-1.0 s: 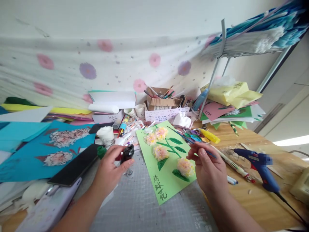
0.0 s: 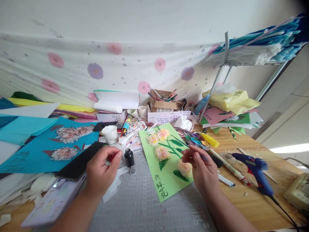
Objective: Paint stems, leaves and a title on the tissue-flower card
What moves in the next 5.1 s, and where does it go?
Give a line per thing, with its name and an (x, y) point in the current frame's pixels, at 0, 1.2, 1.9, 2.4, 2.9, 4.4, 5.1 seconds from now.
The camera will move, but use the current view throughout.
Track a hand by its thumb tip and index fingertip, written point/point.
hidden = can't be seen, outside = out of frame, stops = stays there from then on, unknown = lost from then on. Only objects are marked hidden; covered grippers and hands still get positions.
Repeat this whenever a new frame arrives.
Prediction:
thin blue paintbrush: (196, 152) (171, 134) (121, 133) (118, 134) (124, 131) (123, 134) (188, 126)
clear nozzle cap: (132, 170) (122, 152) hidden hidden hidden hidden (125, 150)
left hand: (121, 151)/(120, 153) (126, 148)/(128, 150) (128, 148)/(129, 148) unknown
right hand: (193, 153)/(188, 149) (164, 149)/(164, 149) (133, 150)/(124, 145) (125, 151)/(120, 152) (122, 150)/(122, 147) (123, 152)/(122, 148) (184, 134)/(181, 129)

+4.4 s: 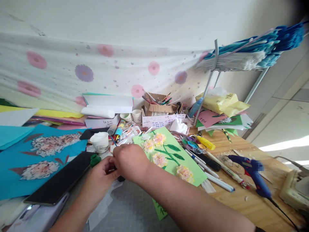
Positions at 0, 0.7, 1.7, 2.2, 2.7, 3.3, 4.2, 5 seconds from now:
thin blue paintbrush: (115, 142) (184, 130) (155, 111) (152, 100) (149, 97) (128, 101) (193, 146) (188, 154)
green card with tissue flowers: (167, 162) (167, 166) (166, 166) (166, 165) (166, 165) (167, 167) (169, 176) (168, 176)
white tissue scrap: (145, 137) (145, 137) (149, 128) (150, 121) hidden hidden hidden hidden
right hand: (115, 163)/(114, 159) (180, 138)/(178, 133) (154, 135)/(152, 128) (153, 119)/(150, 113) (152, 113)/(148, 107) (126, 113)/(124, 109) (202, 140)/(195, 146) (194, 151)/(189, 157)

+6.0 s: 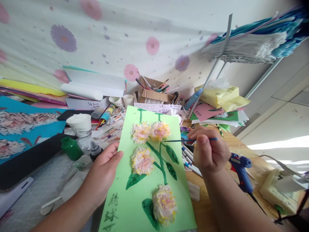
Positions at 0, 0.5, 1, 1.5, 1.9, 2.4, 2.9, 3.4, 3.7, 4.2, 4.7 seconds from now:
thin blue paintbrush: (180, 148) (183, 147) (182, 154) (181, 159) (179, 161) (179, 154) (177, 149) (177, 145) (187, 143) (186, 142) (194, 153)
left hand: (133, 149)/(129, 142) (131, 149)/(126, 141) (131, 148)/(126, 140) (129, 149)/(124, 140) (129, 148)/(124, 139) (130, 148)/(125, 140) (131, 149)/(126, 141) (131, 149)/(125, 140) (132, 151)/(126, 141) (130, 148)/(122, 139) (130, 154)/(119, 141)

